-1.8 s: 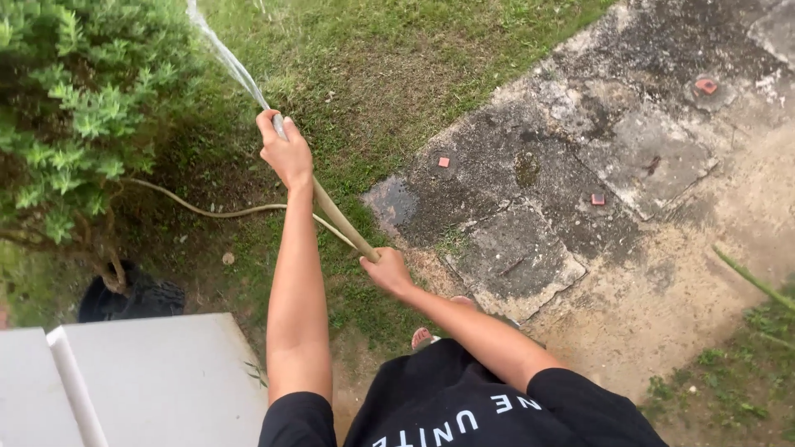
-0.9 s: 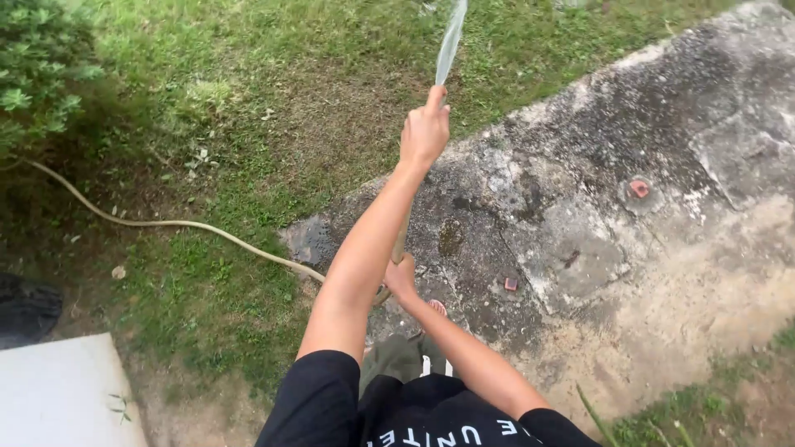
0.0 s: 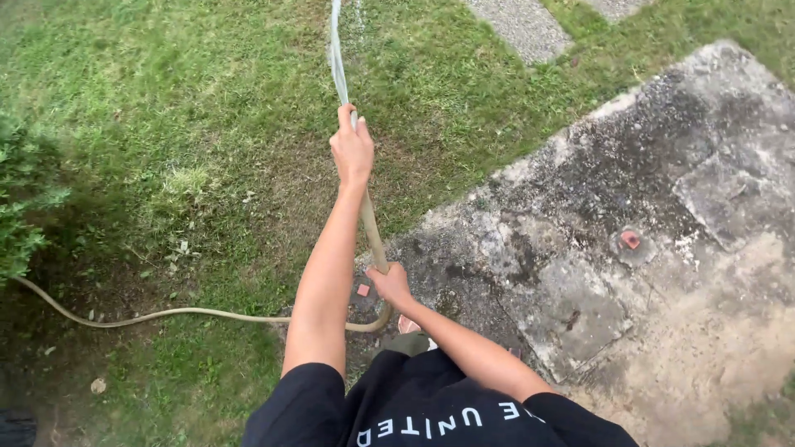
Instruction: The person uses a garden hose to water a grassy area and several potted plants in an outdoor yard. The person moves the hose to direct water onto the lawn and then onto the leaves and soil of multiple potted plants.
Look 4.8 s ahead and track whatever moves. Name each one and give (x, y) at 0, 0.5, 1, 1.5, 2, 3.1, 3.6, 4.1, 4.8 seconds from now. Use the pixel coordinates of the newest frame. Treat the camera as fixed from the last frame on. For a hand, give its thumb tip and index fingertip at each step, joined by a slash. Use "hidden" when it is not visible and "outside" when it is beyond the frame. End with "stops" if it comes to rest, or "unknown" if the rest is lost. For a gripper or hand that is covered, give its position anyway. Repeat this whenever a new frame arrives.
beige garden hose: (375, 241) (364, 199) (430, 90) (390, 116) (371, 80) (357, 57) (379, 56) (363, 60) (365, 56)
left hand: (361, 123)/(358, 111) (339, 83)/(335, 71) outside (299, 52)/(288, 51) outside outside outside outside (275, 16)/(264, 15)
right hand: (368, 273)/(373, 282) (363, 234)/(369, 241) (420, 128)/(428, 133) (406, 138)/(414, 146) (389, 110)/(397, 117) (376, 87)/(384, 90) (387, 104)/(395, 103) (380, 95)/(387, 97) (383, 78)/(392, 80)

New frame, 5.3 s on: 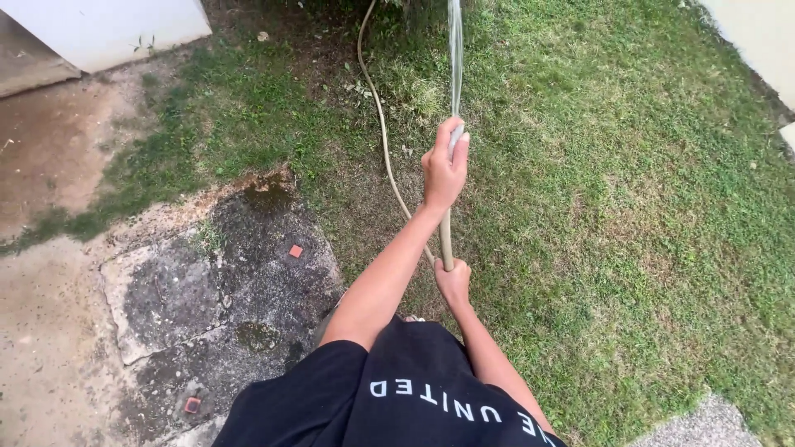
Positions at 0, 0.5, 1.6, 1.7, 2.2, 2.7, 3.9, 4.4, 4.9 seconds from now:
beige garden hose: (446, 243) (432, 236) (431, 233) (429, 234) (434, 237) (429, 240) (432, 248) (430, 171) (350, 99)
left hand: (467, 136)/(467, 123) (460, 131)/(462, 119) (456, 115)/(450, 137) (453, 115)/(450, 137) (472, 128)/(471, 152) (450, 125)/(453, 144) (425, 132)/(434, 155) (286, 261)/(274, 263) outside
right hand: (438, 262)/(436, 274) (421, 259)/(420, 270) (422, 258)/(418, 267) (420, 259)/(416, 268) (421, 261)/(417, 271) (421, 266)/(418, 275) (427, 275)/(430, 283) (433, 201)/(439, 201) (359, 127)/(373, 126)

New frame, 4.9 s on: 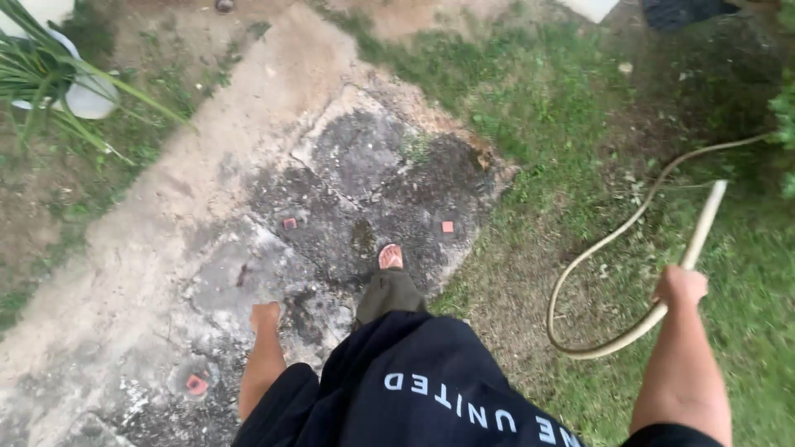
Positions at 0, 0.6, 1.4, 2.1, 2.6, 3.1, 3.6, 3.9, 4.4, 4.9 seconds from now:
beige garden hose: (693, 251) (550, 31) outside outside outside outside outside outside outside outside
left hand: (277, 294)/(269, 303) (247, 247)/(247, 251) (245, 138)/(237, 142) outside outside outside outside outside outside outside
right hand: (667, 274)/(676, 285) (545, 54)/(553, 66) outside outside outside outside outside outside outside outside

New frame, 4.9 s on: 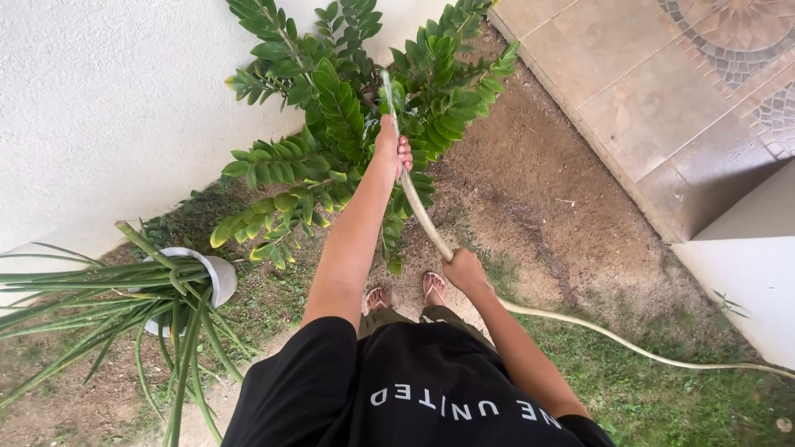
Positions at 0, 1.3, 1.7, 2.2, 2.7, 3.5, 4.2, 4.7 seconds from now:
beige garden hose: (434, 235) (442, 267) (439, 265) (439, 265) (435, 264) (431, 270) (434, 273) (458, 284)
left hand: (389, 115)/(399, 138) (398, 158)/(410, 178) (389, 156)/(404, 177) (385, 161)/(399, 181) (384, 162)/(397, 181) (376, 176)/(387, 191) (370, 184)/(388, 200) (414, 178)/(426, 195)
right hand: (436, 261)/(445, 268) (451, 294)/(453, 299) (451, 289)/(453, 296) (449, 288)/(452, 291) (449, 292)/(450, 294) (446, 293)/(446, 298) (444, 301)/(450, 306) (463, 315)/(468, 317)

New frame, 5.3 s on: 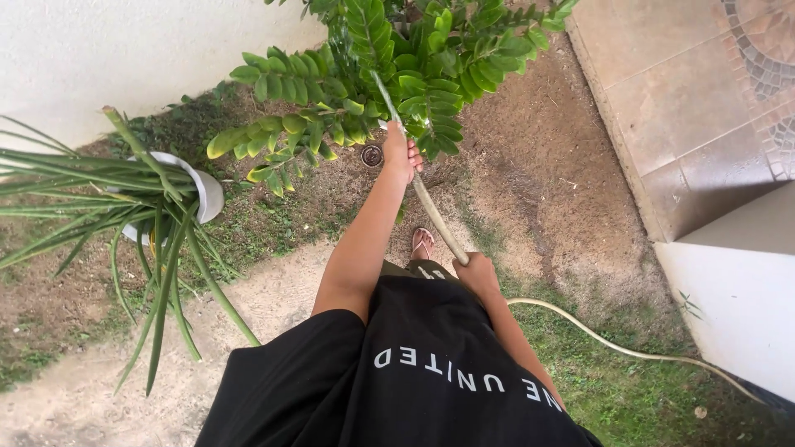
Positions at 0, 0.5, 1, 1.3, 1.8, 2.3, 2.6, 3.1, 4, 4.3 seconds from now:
beige garden hose: (446, 235) (438, 231) (441, 221) (436, 228) (443, 235) (460, 242) (469, 238) (474, 229) (492, 247) (484, 247)
left hand: (393, 123)/(407, 143) (379, 114)/(393, 136) (387, 92)/(399, 121) (382, 110)/(392, 133) (391, 118)/(402, 141) (425, 118)/(434, 142) (442, 114)/(450, 137) (449, 99)/(454, 123) (492, 118)/(496, 142) (470, 125)/(478, 147)
right hand: (452, 263)/(454, 266) (444, 256)/(450, 261) (445, 246)/(450, 252) (443, 253)/(449, 258) (449, 262)/(455, 267) (460, 269)/(465, 275) (467, 266)/(471, 273) (470, 257)/(473, 264) (482, 274)/(486, 280) (478, 276)/(482, 281)

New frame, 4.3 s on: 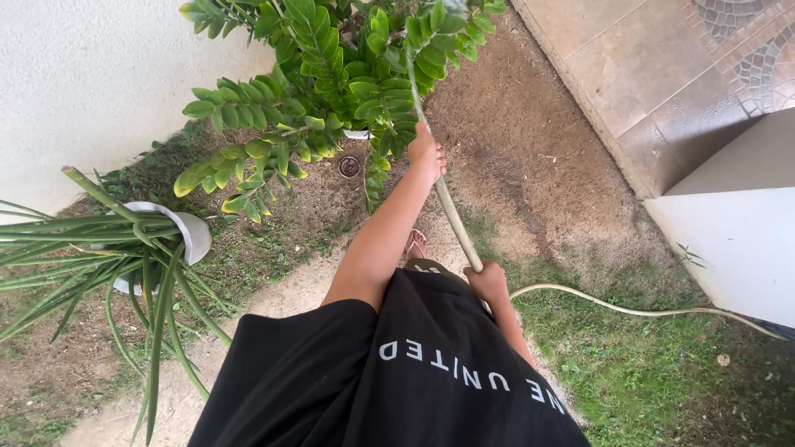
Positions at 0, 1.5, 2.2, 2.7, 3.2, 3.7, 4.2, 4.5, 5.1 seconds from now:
beige garden hose: (463, 240) (404, 254) (435, 305) (462, 344) (463, 363) (468, 374) (456, 379) (475, 387) (484, 383)
left hand: (425, 123)/(436, 142) (301, 173)/(325, 185) (373, 194)/(390, 214) (368, 261)/(393, 274) (371, 284)/(396, 295) (379, 290)/(406, 302) (367, 297)/(389, 312) (418, 291)/(433, 308) (444, 290)/(456, 310)
right hand: (464, 270)/(470, 273) (421, 275)/(426, 273) (444, 331)/(453, 331) (475, 362)/(482, 361) (480, 379)/(483, 374) (482, 392)/(485, 389) (474, 398)/(477, 392) (480, 406)/(485, 402) (484, 397)/(490, 393)

